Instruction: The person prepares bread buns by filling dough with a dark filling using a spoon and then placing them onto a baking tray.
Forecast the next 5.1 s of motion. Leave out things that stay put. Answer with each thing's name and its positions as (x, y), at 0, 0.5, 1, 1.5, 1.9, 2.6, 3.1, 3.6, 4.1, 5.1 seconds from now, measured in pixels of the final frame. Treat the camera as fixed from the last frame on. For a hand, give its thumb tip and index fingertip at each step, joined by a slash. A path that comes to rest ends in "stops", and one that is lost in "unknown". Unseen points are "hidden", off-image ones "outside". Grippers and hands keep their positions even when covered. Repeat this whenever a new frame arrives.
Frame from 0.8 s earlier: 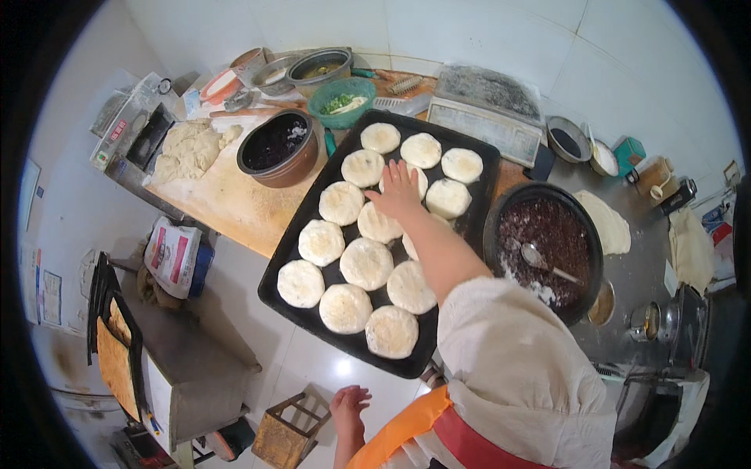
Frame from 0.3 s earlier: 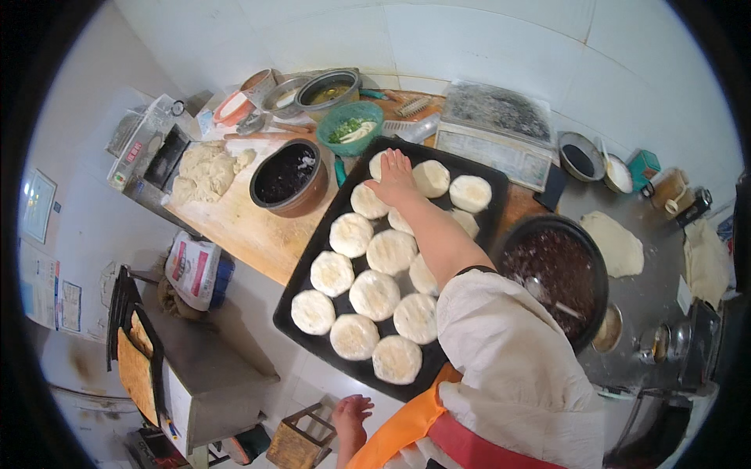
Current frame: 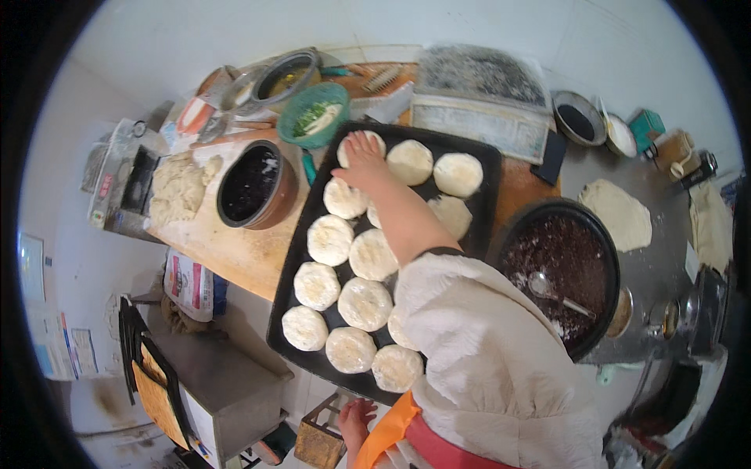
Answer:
left hand: (356, 404)/(360, 400) (344, 394)/(349, 391) (332, 412)/(336, 409) (334, 403)/(339, 399) (337, 401)/(341, 397) (339, 400)/(343, 396) (363, 323)/(360, 305) (433, 202)/(424, 200) (436, 213)/(431, 201) (437, 209)/(430, 195)
right hand: (337, 171)/(350, 138) (402, 206)/(441, 182) (403, 228)/(427, 196) (409, 209)/(430, 183) (414, 213)/(439, 184) (419, 206)/(432, 192) (451, 182)/(442, 183) (451, 185)/(447, 186) (446, 194)/(439, 196) (453, 201)/(445, 195)

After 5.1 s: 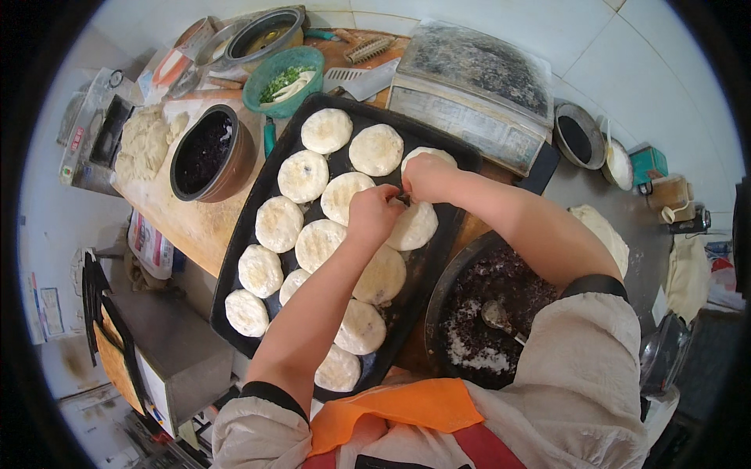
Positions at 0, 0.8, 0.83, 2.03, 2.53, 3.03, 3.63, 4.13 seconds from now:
left hand: (399, 208)/(395, 190) (397, 197)/(390, 185) (397, 197)/(391, 185) (398, 194)/(396, 191) (403, 196)/(399, 193) (399, 192)/(398, 185) (394, 194)/(395, 171) (386, 195)/(381, 167)
right hand: (419, 201)/(412, 193) (412, 202)/(405, 194) (413, 203)/(405, 194) (417, 194)/(413, 192) (426, 165)/(421, 163) (491, 182)/(487, 179) (502, 191)/(498, 187) (495, 192)/(492, 190)

